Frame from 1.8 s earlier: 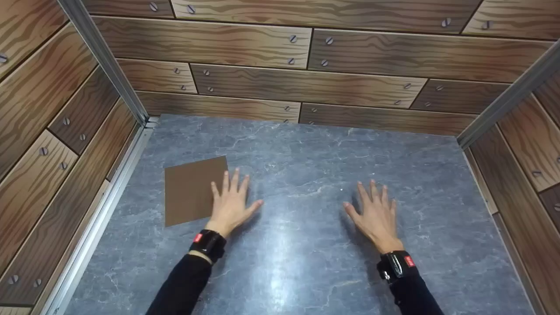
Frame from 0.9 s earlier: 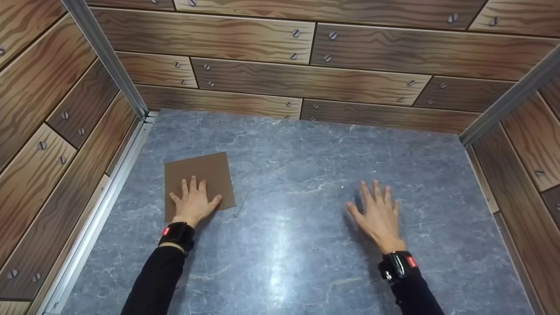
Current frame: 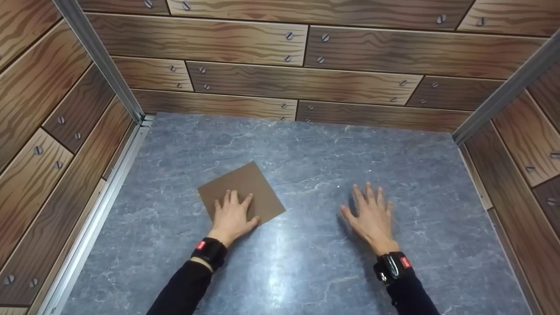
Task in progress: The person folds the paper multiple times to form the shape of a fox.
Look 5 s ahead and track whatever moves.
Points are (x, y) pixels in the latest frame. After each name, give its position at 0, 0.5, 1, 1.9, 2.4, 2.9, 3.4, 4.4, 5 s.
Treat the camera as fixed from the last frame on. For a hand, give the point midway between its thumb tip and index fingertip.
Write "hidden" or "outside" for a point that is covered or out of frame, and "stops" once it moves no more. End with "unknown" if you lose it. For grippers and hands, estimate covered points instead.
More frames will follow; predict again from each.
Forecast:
brown origami paper: (241, 197) (269, 206) (287, 214) (303, 214) (307, 206) stops
left hand: (265, 208) (293, 218) (308, 223) (299, 227) (302, 220) (307, 225) unknown
right hand: (354, 199) (334, 210) (314, 220) (328, 221) (329, 221) (329, 219) (322, 190) (314, 180) (316, 175)

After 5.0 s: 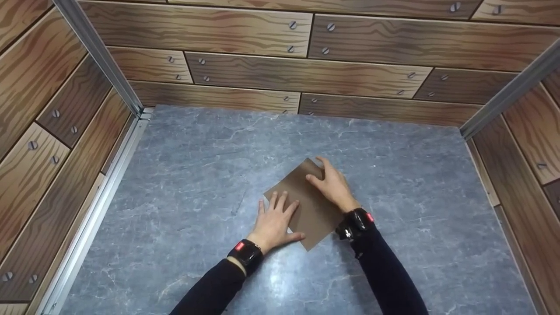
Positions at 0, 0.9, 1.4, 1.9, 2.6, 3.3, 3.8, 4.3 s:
left hand: (309, 221) (307, 220) (304, 219) (299, 220) (301, 222) (301, 223) (298, 228) (300, 229)
right hand: (319, 170) (328, 191) (325, 210) (324, 219) (324, 223) (316, 214) (315, 215) (315, 219)

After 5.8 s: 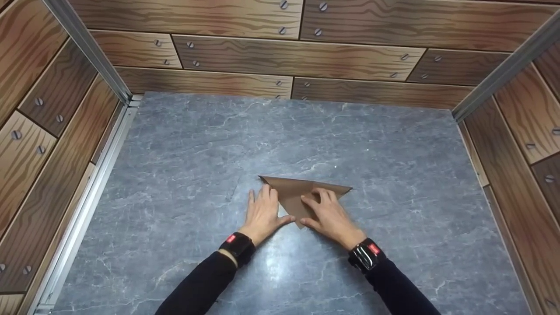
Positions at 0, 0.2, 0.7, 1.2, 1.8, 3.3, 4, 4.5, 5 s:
left hand: (293, 212) (295, 212) (293, 210) (293, 212) (293, 212) (300, 224) (301, 224) (303, 215) (305, 210)
right hand: (309, 211) (310, 209) (311, 199) stops

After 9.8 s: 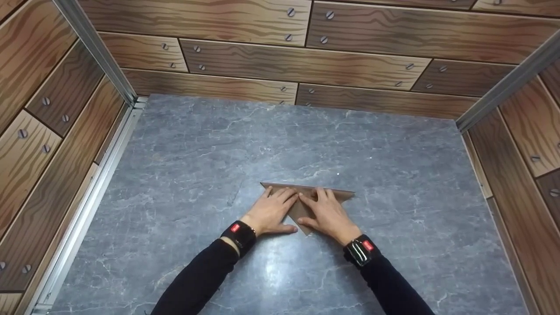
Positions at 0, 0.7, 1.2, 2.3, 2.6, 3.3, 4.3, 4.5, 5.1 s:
left hand: (306, 214) (304, 215) (287, 210) (305, 209) stops
right hand: (307, 210) (307, 210) (307, 209) (307, 210) (306, 196) (309, 190) (354, 195) (360, 196) (358, 184)

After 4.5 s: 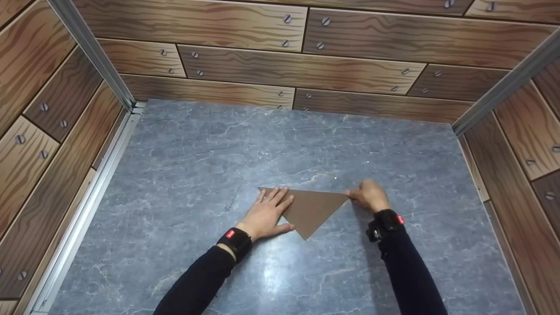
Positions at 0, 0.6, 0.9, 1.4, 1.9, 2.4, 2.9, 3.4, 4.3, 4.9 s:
right hand: (358, 200) (355, 188) (313, 200) (311, 202) (311, 203) (311, 203) (310, 202) (314, 200) (353, 203) (319, 195)

